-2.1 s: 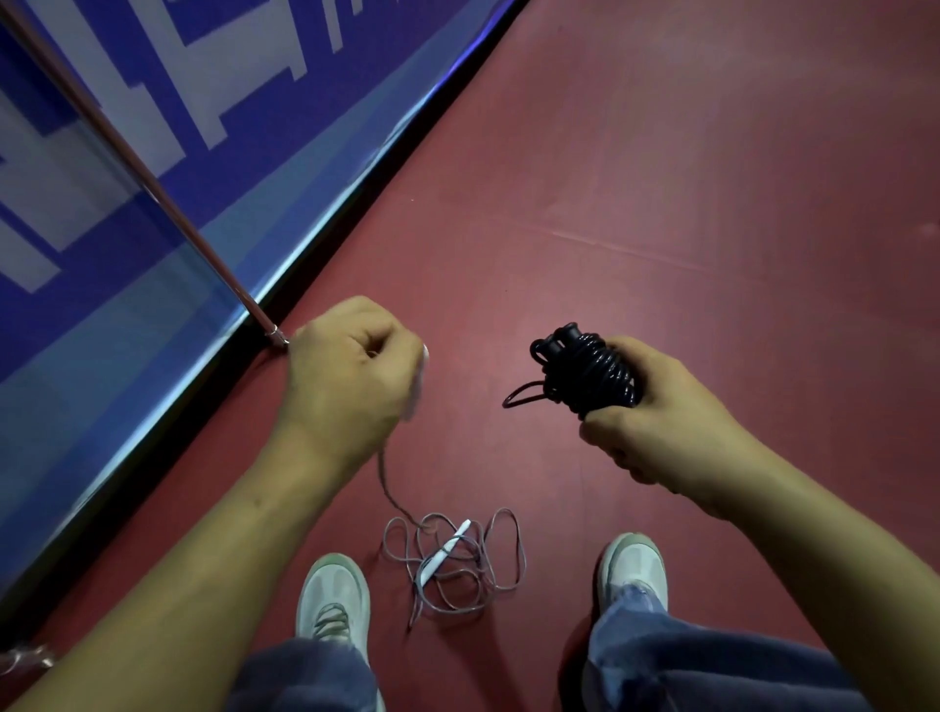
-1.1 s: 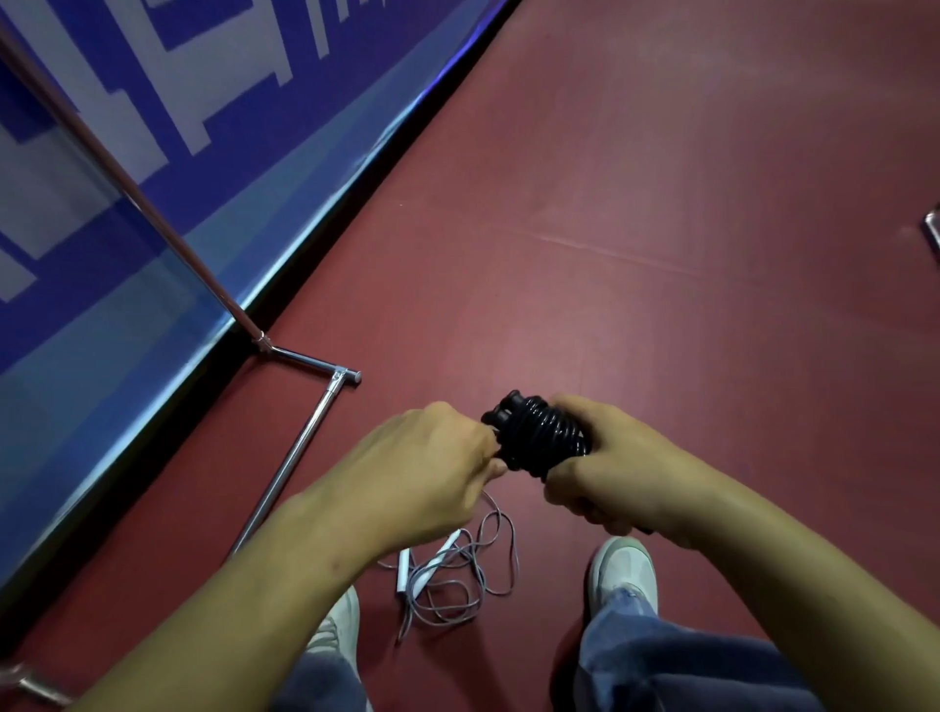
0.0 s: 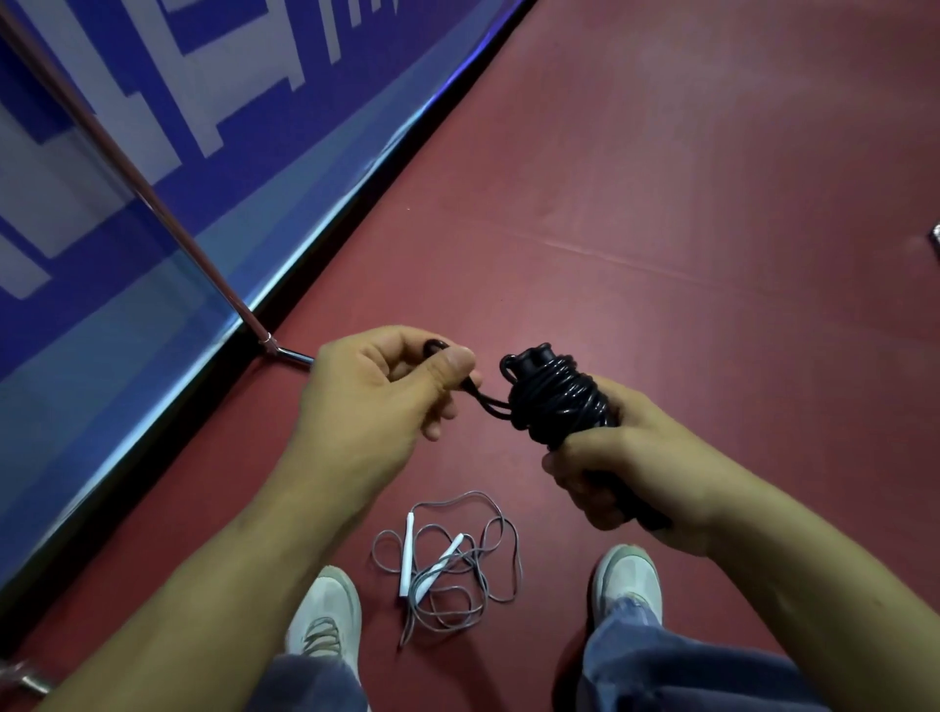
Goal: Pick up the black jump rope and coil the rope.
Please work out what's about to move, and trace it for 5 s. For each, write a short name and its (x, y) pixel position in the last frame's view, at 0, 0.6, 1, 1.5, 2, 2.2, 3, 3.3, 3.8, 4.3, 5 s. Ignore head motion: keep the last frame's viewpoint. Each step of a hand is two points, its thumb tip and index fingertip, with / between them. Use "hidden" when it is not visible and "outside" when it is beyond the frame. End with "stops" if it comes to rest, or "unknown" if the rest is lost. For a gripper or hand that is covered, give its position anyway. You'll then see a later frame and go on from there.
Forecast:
black jump rope: (560, 405) (528, 470) (530, 470) (543, 422) (560, 394) (558, 396) (572, 380) (572, 382) (559, 395) (564, 400) (550, 421)
left hand: (466, 353)/(467, 361) (523, 393)/(515, 395) (526, 370)/(513, 397) (492, 357)/(492, 372) (461, 327)/(472, 338) (467, 347)/(483, 351) (514, 375)/(518, 338) (512, 372)/(515, 387) (502, 373)/(487, 412) (499, 397)/(510, 382) (510, 402)/(495, 388)
right hand: (548, 473)/(537, 429) (536, 529)/(489, 483) (502, 543)/(480, 468) (494, 424)/(507, 447) (512, 393)/(522, 405) (507, 390)/(519, 397) (531, 368)/(538, 386) (528, 365)/(537, 389) (523, 383)/(535, 407) (538, 386)/(535, 402) (527, 392)/(510, 413)

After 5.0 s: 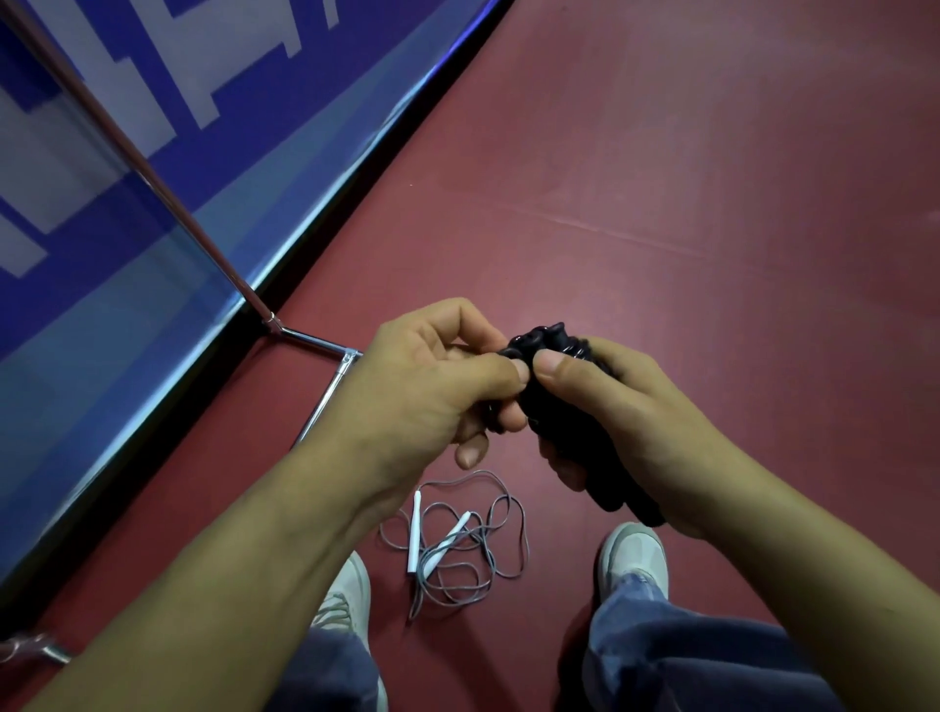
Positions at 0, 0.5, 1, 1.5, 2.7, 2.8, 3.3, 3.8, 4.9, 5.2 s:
black jump rope: (564, 393) (568, 380) (571, 378) (574, 383) (583, 374) (580, 373) (575, 383) (580, 379) (568, 373) (570, 375)
left hand: (521, 374)/(506, 360) (521, 387)/(504, 366) (538, 356)/(535, 351) (525, 377)/(536, 365) (522, 350)/(551, 356) (516, 353)/(541, 359) (535, 357)/(523, 358) (529, 355)/(525, 364) (508, 379)/(511, 310) (521, 378)/(498, 307)
right hand: (540, 364)/(521, 387) (539, 380)/(538, 394) (547, 362)/(534, 387) (546, 363)/(535, 378) (541, 371)/(545, 380) (539, 373)/(545, 379) (498, 430)/(519, 388) (544, 420)/(529, 420) (501, 401)/(521, 397) (508, 408)/(529, 402)

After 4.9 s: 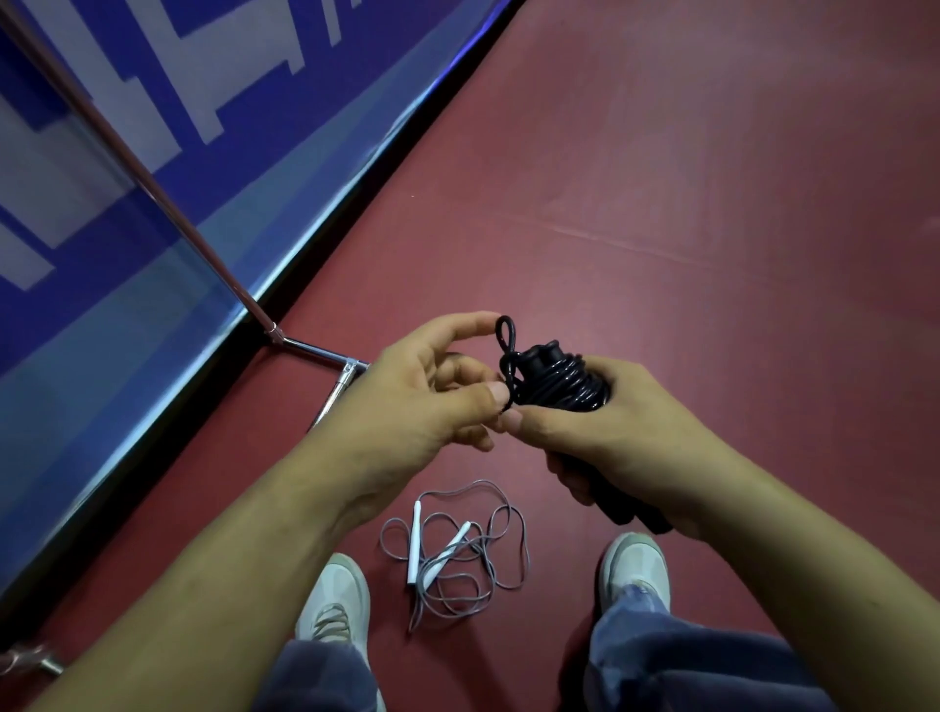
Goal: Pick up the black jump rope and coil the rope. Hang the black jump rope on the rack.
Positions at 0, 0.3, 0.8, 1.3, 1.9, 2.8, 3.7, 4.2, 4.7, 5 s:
black jump rope: (562, 386) (565, 389) (565, 379) (532, 352) (487, 338) hidden hidden outside outside outside
left hand: (504, 392)/(507, 324) (516, 392)/(494, 321) (519, 373)/(505, 323) (480, 340)/(482, 334) (433, 351)/(442, 329) unknown
right hand: (496, 415)/(516, 411) (503, 421)/(524, 416) (503, 413)/(522, 382) (477, 369)/(503, 344) (441, 357)/(468, 336) unknown

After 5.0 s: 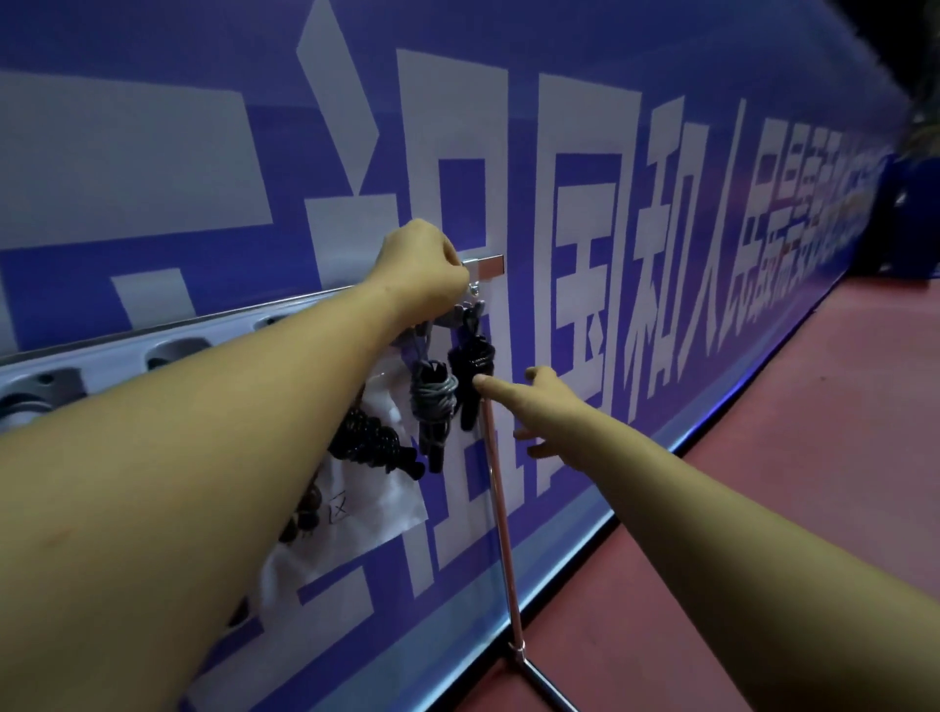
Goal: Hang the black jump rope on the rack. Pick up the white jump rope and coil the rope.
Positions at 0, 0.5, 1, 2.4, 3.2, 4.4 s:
black jump rope: (472, 364) (498, 409) hidden hidden hidden hidden
left hand: (448, 272)/(457, 287) (702, 601)/(688, 620) outside outside outside outside
right hand: (474, 378)/(523, 373) (687, 642)/(690, 657) outside outside outside outside

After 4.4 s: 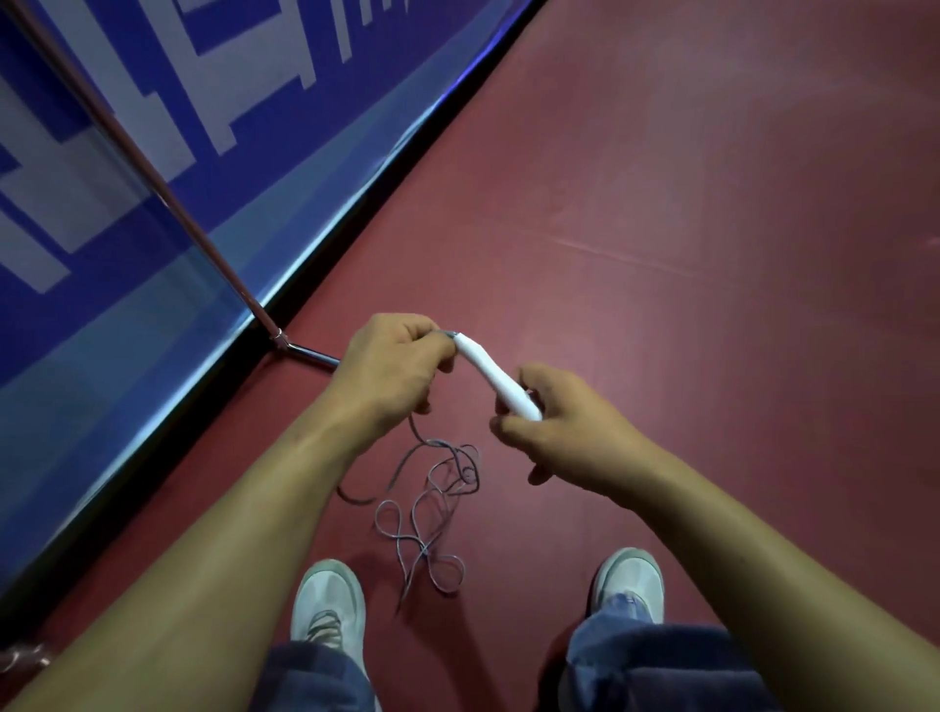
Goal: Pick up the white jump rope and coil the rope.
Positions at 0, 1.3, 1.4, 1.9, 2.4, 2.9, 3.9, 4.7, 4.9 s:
white jump rope with grey cord: (496, 379) (563, 333) (551, 333) (571, 328) (508, 378) (537, 346) (553, 338) (568, 343) (570, 340)
left hand: (443, 345)/(451, 368) (473, 347)/(460, 397) (480, 347)/(474, 397) (503, 345)/(512, 387) (362, 279)/(386, 294) (422, 326)/(445, 352) (521, 391)/(538, 396) (548, 421)/(554, 351) (552, 406)/(555, 368)
right hand: (492, 423)/(508, 411) (534, 351)/(529, 365) (522, 350)/(512, 362) (515, 321)/(536, 339) (487, 404)/(527, 427) (501, 344)/(533, 379) (518, 329)/(523, 343) (538, 306)/(548, 331) (537, 308)/(539, 323)

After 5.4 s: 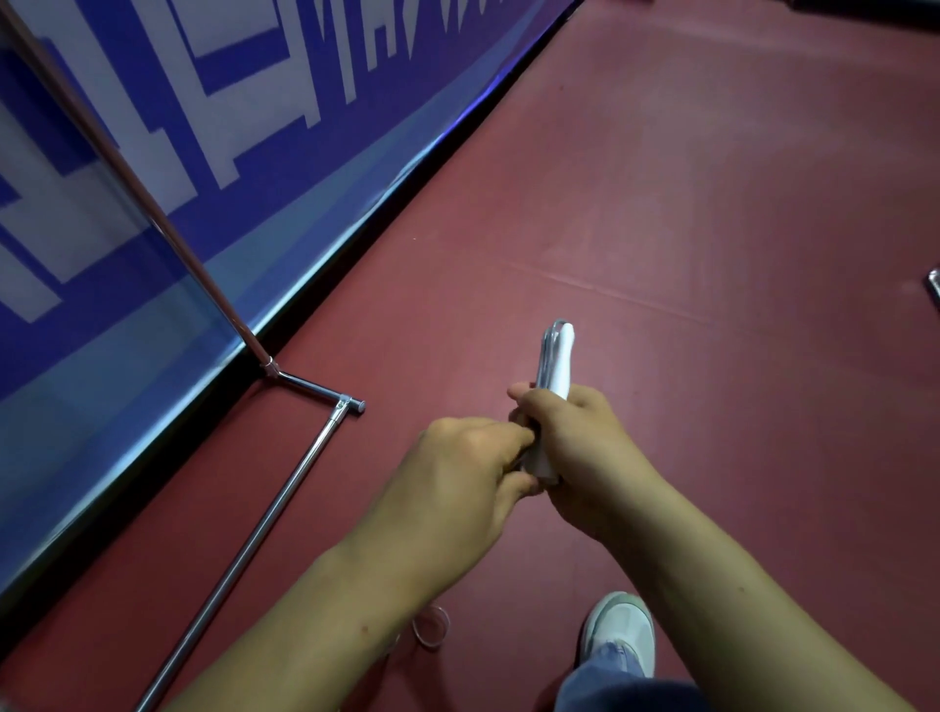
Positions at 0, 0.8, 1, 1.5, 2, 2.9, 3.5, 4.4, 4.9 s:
white jump rope with grey cord: (551, 385) (574, 394) (554, 428) (526, 430) (513, 444) (535, 445) (504, 443) (495, 458) (490, 468)
left hand: (535, 473)/(524, 463) (511, 491)/(471, 518) (496, 468)/(480, 488) (451, 390)/(447, 403) (448, 377)/(446, 389) (506, 477)/(461, 505) (509, 465)/(476, 514) unknown
right hand: (512, 390)/(517, 406) (538, 386)/(535, 376) (524, 444)/(515, 444) (490, 441)/(458, 440) (479, 483)/(485, 489) (513, 477)/(525, 493) (489, 468)/(493, 459) unknown

